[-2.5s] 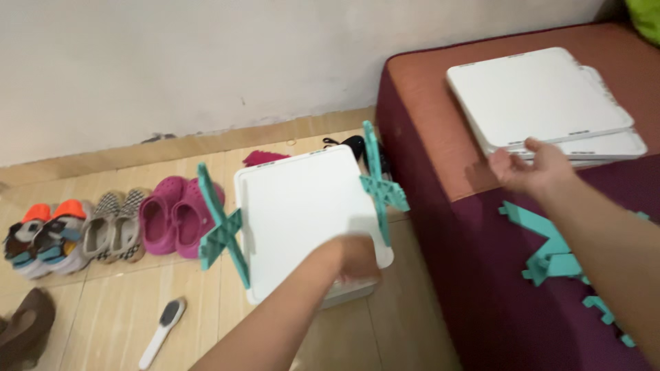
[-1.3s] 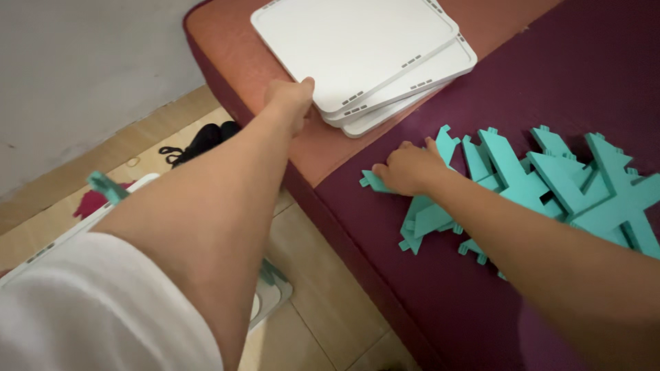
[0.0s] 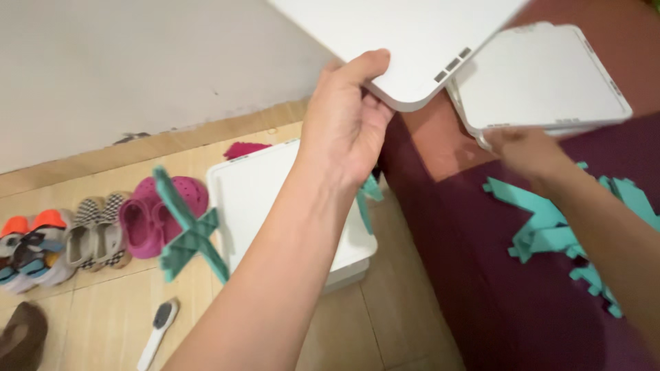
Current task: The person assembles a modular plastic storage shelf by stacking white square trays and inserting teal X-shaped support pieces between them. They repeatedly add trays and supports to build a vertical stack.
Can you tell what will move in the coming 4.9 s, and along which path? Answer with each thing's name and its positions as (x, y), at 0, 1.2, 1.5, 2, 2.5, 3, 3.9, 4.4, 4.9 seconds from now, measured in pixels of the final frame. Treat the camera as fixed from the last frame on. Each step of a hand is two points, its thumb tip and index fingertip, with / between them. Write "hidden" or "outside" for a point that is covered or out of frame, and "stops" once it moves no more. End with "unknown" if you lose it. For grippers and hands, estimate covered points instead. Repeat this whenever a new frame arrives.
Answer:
white square tray: (402, 26) (395, 33) (425, 29) (389, 46) (387, 62) (367, 81) (227, 137) (225, 133) (233, 133)
white and teal shelf stack: (289, 216) (289, 228) (272, 221) (270, 218) (253, 221) (263, 216) (259, 240) stops
left hand: (382, 52)/(384, 41) (177, 265)/(167, 240) (138, 215)/(141, 201) (124, 215)/(129, 209) (115, 213)/(120, 209) (140, 187)/(142, 199) (94, 185)/(133, 181) (125, 176)/(136, 165) (140, 175)/(148, 168)
right hand: (485, 133)/(488, 137) (466, 46)/(462, 51) (495, 52)/(485, 54) (465, 55)/(457, 60) (462, 70)/(459, 69) (442, 82)/(444, 85) (321, 128)/(321, 134) (315, 118)/(324, 124) (333, 136)/(333, 138)

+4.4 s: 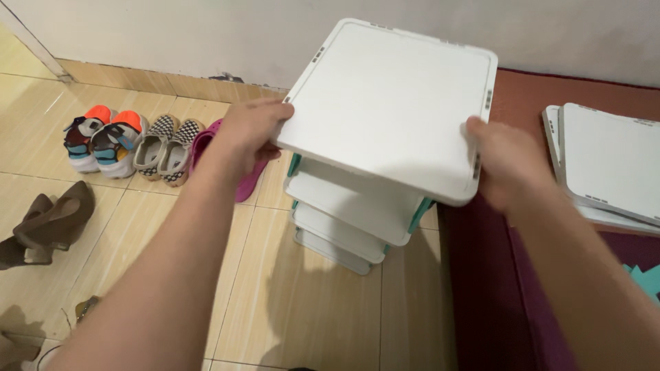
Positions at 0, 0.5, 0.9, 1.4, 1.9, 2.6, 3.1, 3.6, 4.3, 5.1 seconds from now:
white square tray: (392, 105) (396, 108) (392, 109) (393, 109) (378, 123) (344, 147) (399, 137) (493, 133) (507, 78) (444, 246)
white and teal shelf stack: (349, 211) (349, 211) (349, 211) (349, 211) (337, 207) (319, 188) (323, 174) (335, 175) (357, 219) (357, 219)
left hand: (289, 110)/(290, 105) (300, 114)/(298, 111) (288, 118)/(275, 114) (425, 244)/(407, 211) (417, 219)/(409, 208) (281, 170)/(260, 163) (318, 137)/(264, 173) (270, 148)/(274, 154) (274, 62)/(270, 58) (377, 171)/(380, 181)
right hand: (473, 120)/(465, 130) (474, 143)/(464, 145) (473, 137)/(459, 141) (479, 99)/(458, 114) (461, 134)/(446, 141) (361, 146)/(350, 153) (420, 135)/(408, 138) (515, 134)/(505, 132) (564, 110)/(563, 114) (446, 198)/(453, 204)

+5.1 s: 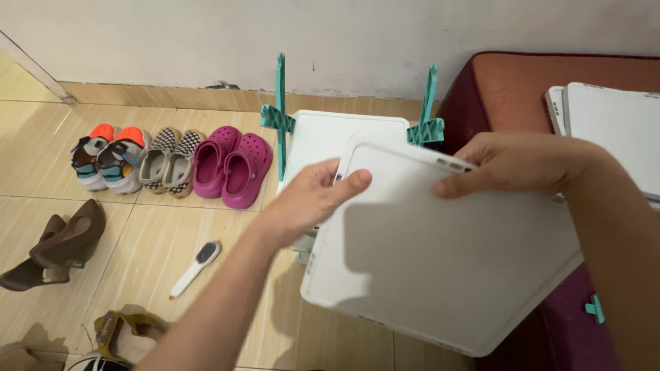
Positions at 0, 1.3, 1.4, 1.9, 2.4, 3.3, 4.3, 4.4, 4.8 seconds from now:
white square tray: (438, 242) (359, 104) (357, 108) (359, 111) (358, 111) (364, 110) (371, 105) (370, 108) (323, 97)
white and teal shelf stack: (330, 165) (330, 165) (330, 165) (330, 165) (330, 165) (330, 165) (374, 218) (373, 220) (323, 211)
left hand: (363, 171)/(370, 180) (301, 162)/(301, 150) (299, 164)/(300, 156) (302, 158)/(300, 147) (250, 144)/(264, 148) (272, 103)/(271, 109) (376, 208)/(349, 164) (354, 202)/(352, 165) (253, 154)/(267, 129)
right hand: (438, 192)/(447, 197) (452, 130)/(444, 124) (451, 130)/(444, 125) (453, 132)/(441, 126) (451, 131)/(433, 127) (457, 124)/(446, 132) (445, 150)/(444, 110) (441, 150)/(440, 112) (370, 172)/(379, 148)

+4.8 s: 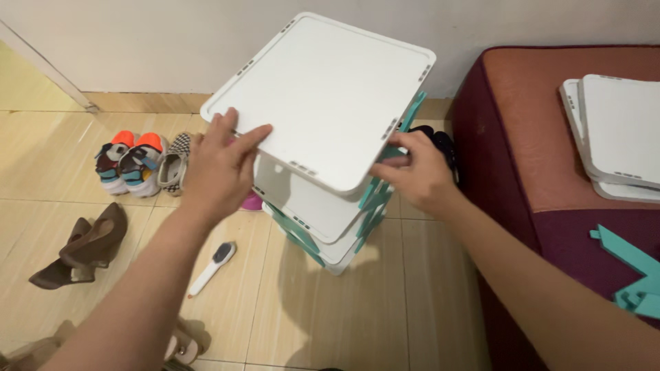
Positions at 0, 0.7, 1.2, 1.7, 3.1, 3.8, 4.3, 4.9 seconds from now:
white square tray: (322, 95) (278, 108) (289, 104) (351, 70) (358, 72) (358, 76) (352, 85) (359, 77)
white and teal shelf stack: (325, 206) (309, 211) (324, 206) (356, 183) (355, 186) (346, 187) (337, 191) (350, 184)
left hand: (257, 152)/(269, 128) (215, 165)/(208, 154) (245, 168)/(259, 174) (312, 112)/(325, 119) (323, 123)/(323, 128) (330, 123)/(338, 137) (329, 130)/(348, 159) (334, 126)/(346, 138)
right hand: (370, 167)/(380, 144) (362, 180)/(369, 164) (378, 149)/(376, 140) (423, 142)/(424, 139) (457, 118)/(442, 126) (369, 124)/(376, 143) (352, 132)/(372, 153) (404, 117)/(396, 135)

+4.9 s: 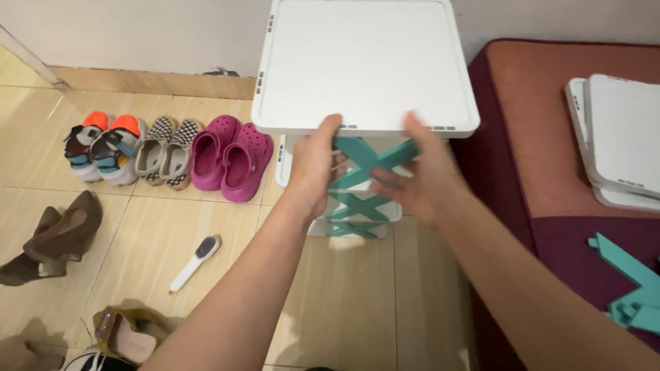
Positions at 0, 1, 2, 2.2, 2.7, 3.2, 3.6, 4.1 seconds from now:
white square tray: (364, 64) (363, 71) (349, 95) (355, 98) (327, 104) (356, 55) (349, 57) (349, 51)
white and teal shelf stack: (351, 180) (351, 183) (353, 206) (337, 206) (336, 219) (347, 180) (344, 186) (348, 179)
left hand: (335, 118)/(346, 130) (413, 133)/(335, 160) (283, 75)/(269, 79) (313, 68)/(271, 51) (328, 180)/(264, 188) (307, 115)/(281, 79) (324, 125)/(310, 116) (320, 125)/(286, 113)
right hand: (413, 110)/(400, 129) (444, 131)/(408, 138) (438, 103)/(420, 107) (445, 139)/(419, 149) (419, 130)/(400, 131) (388, 131)/(385, 117) (360, 113)/(372, 117) (352, 109)/(393, 119)

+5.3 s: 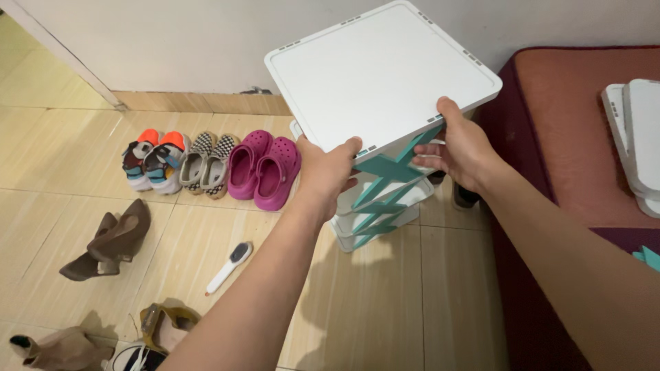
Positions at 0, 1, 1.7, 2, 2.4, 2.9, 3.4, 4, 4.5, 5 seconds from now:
white square tray: (382, 77) (378, 86) (379, 104) (379, 101) (400, 77) (375, 90) stops
white and teal shelf stack: (376, 191) (378, 193) (371, 209) (371, 212) (389, 190) (393, 182) stops
left hand: (360, 142)/(332, 133) (311, 114)/(314, 121) (304, 140)/(271, 140) (357, 152)/(317, 141) (328, 101)/(327, 98) (529, 177)/(533, 170) (525, 285)/(515, 277) (525, 274)/(542, 266) (513, 268)/(528, 263) (571, 206)/(572, 221)
right hand: (442, 103)/(422, 123) (410, 156)/(429, 125) (472, 126)/(444, 134) (442, 141)/(428, 142) (399, 131)/(392, 138) (613, 252)/(617, 248) outside outside outside outside

